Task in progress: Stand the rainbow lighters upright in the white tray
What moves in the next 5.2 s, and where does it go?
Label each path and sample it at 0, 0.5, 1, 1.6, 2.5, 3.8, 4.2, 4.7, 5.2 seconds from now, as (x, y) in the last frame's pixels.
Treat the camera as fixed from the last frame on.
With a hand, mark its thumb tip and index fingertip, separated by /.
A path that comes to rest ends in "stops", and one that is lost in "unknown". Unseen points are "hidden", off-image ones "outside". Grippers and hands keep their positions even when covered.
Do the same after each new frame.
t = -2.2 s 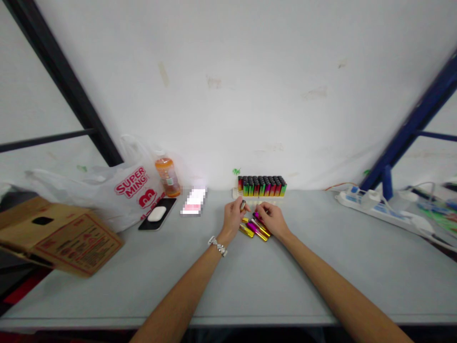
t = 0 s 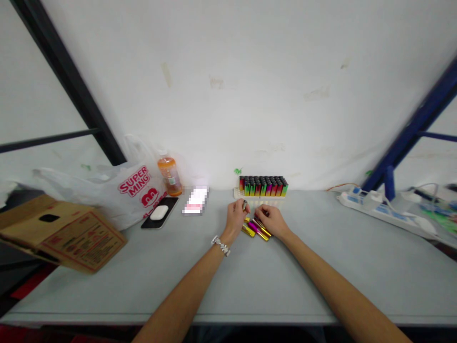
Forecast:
dark green and gold lighter: (245, 206) (245, 207) (243, 204) (240, 180) (240, 185) stops
red and gold lighter: (247, 220) (247, 220) (247, 220) (247, 220) (247, 220) (235, 217) (245, 201) (253, 201) (245, 205)
left hand: (245, 202)/(247, 212) (238, 195)/(251, 214) (232, 195)/(244, 197) (231, 202)/(240, 206) (230, 197)/(240, 205) (216, 190)/(232, 199) (233, 189)/(237, 197) (254, 198)/(255, 200) (254, 200)/(251, 211)
right hand: (256, 211)/(257, 218) (256, 207)/(255, 205) (245, 202)/(245, 200) (240, 180)/(240, 179) (238, 178)/(240, 180) (242, 222)/(245, 219) (247, 208)/(250, 210) (253, 210)/(255, 212) (261, 204)/(262, 218)

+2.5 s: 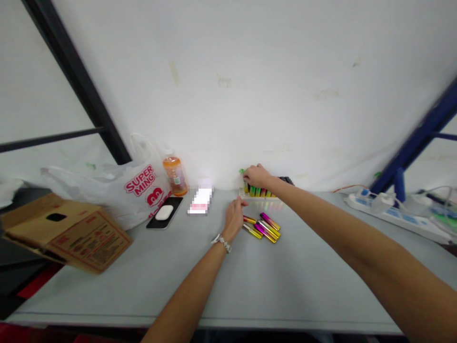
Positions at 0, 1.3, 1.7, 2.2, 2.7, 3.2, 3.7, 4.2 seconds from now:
red and gold lighter: (250, 220) (244, 219) (254, 203) (260, 203) (252, 206) (252, 208) stops
left hand: (238, 198)/(247, 206) (224, 190)/(240, 200) (242, 190)/(245, 197) (264, 199)/(264, 201) (264, 201)/(261, 212) (260, 204)/(257, 217) (260, 205)/(258, 217) (266, 204)/(259, 219)
right hand: (245, 178)/(247, 180) (251, 223)/(253, 220) (256, 209)/(259, 211) (263, 212)/(264, 213) (271, 206)/(271, 219) (269, 207)/(268, 221) stops

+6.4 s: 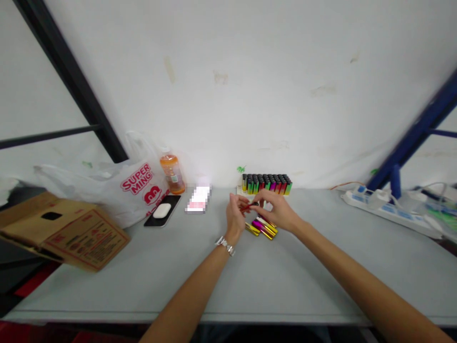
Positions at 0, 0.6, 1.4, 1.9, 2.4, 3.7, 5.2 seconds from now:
red and gold lighter: (247, 207) (243, 180) (244, 182) stops
purple and gold lighter: (266, 216) (266, 216) (266, 216) (266, 216) hidden (271, 204) (254, 206)
purple and gold lighter: (263, 230) (263, 230) (263, 230) (263, 230) (263, 230) (259, 209) (257, 212)
black and gold lighter: (252, 229) (252, 229) (252, 229) (252, 229) (252, 229) (257, 214) (255, 218)
left hand: (230, 194)/(247, 204) (226, 191)/(236, 200) (230, 192)/(239, 202) (230, 192)/(240, 203) (250, 202)/(255, 207) (251, 201)/(251, 199) (249, 194)/(252, 212)
right hand: (252, 208)/(254, 206) (242, 180)/(243, 179) (244, 180)/(244, 179) (244, 186)/(245, 181) (253, 192)/(252, 178) (265, 207)/(270, 207) (264, 200)/(265, 216)

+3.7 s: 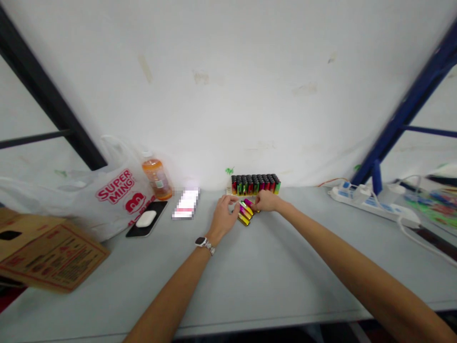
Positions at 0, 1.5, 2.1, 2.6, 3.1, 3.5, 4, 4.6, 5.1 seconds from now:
purple and gold lighter: (256, 207) (235, 210) (237, 212) (235, 213) (238, 213) (237, 212) (235, 213) (237, 207) (230, 186)
left hand: (237, 204)/(238, 202) (234, 197)/(237, 216) (236, 199)/(240, 216) (233, 197)/(240, 218) (237, 202)/(239, 217) (237, 202)/(239, 218) (230, 196)/(238, 214) (223, 198)/(234, 203) (218, 198)/(221, 200)
right hand: (253, 209)/(258, 209) (250, 203)/(252, 218) (249, 204)/(252, 220) (248, 204)/(252, 220) (248, 205)/(251, 221) (248, 205)/(251, 220) (247, 206)/(250, 217) (241, 204)/(241, 202) (230, 183)/(229, 182)

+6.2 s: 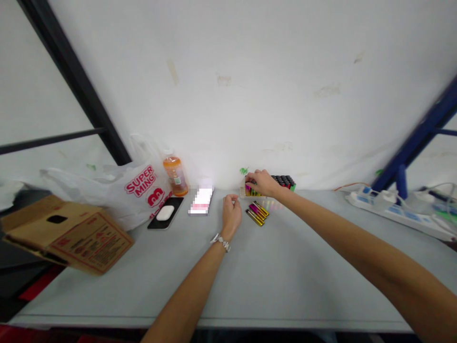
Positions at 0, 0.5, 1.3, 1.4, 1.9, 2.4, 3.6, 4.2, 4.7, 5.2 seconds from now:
black and gold lighter: (261, 208) (261, 208) (261, 208) (261, 208) (263, 207) (252, 206) (253, 209) (253, 203) (254, 209) (253, 208)
left hand: (235, 201)/(237, 198) (236, 199)/(239, 199) (239, 198)/(243, 201) (239, 199)/(243, 202) (240, 199)/(244, 202) (255, 197)/(255, 202) (260, 208)/(261, 214) (260, 200)/(260, 205) (264, 205)/(256, 218) (260, 204)/(258, 216)
right hand: (248, 184)/(246, 183) (248, 185)/(246, 185) (253, 193)/(249, 180) (256, 196)/(253, 188) (261, 209)/(268, 213) (251, 212)/(255, 214) (263, 208)/(265, 221) stops

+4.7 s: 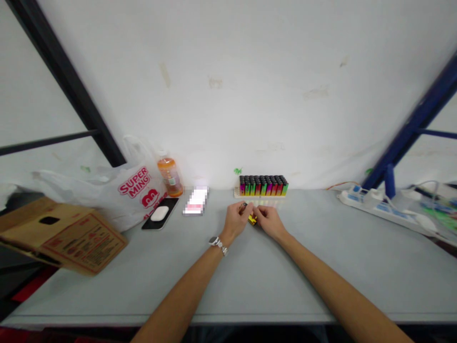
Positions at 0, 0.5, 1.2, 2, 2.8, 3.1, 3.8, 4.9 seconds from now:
black and gold lighter: (243, 208) (243, 207) (241, 209) (240, 208) (232, 181) (233, 183) stops
purple and gold lighter: (249, 212) (249, 212) (249, 212) (249, 212) (249, 212) (249, 212) (249, 212) (254, 203)
left hand: (253, 204)/(246, 217) (250, 204)/(248, 215) (238, 198)/(243, 220) (228, 196)/(244, 211) (223, 194)/(233, 202) (226, 194)/(235, 203) (228, 195)/(237, 205) (240, 200)/(240, 202)
right hand: (253, 207)/(256, 220) (252, 208)/(257, 221) (254, 213)/(249, 203) (241, 213)/(239, 212) (233, 179)/(231, 178) (235, 179)/(233, 178) (237, 177)/(236, 178) (251, 206)/(256, 209)

